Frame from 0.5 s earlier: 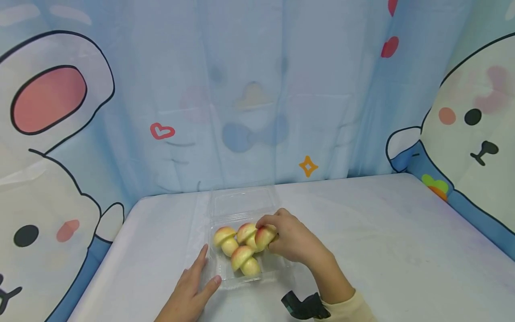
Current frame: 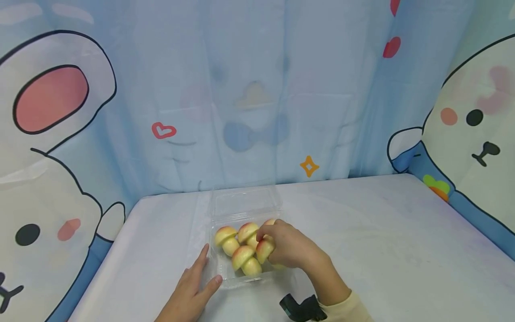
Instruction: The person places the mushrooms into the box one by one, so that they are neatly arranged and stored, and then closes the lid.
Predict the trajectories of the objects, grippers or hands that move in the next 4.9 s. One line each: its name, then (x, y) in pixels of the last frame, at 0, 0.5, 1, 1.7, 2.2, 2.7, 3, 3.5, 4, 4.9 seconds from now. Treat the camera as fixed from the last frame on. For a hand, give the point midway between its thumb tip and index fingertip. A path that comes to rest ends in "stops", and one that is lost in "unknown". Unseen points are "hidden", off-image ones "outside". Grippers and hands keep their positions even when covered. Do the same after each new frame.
right hand: (284, 248) (282, 251) (282, 251) (284, 246) (285, 223) (299, 211) stops

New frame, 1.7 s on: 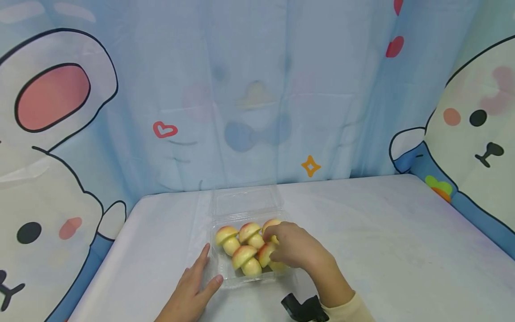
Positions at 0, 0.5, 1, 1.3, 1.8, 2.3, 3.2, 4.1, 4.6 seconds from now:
right hand: (285, 246) (286, 223) (300, 211) stops

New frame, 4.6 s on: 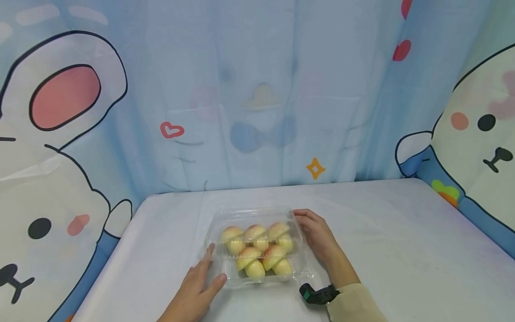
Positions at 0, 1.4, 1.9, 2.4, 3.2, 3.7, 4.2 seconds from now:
right hand: (306, 213) (308, 219) (308, 220) (316, 231) (315, 244) (312, 241) (311, 245)

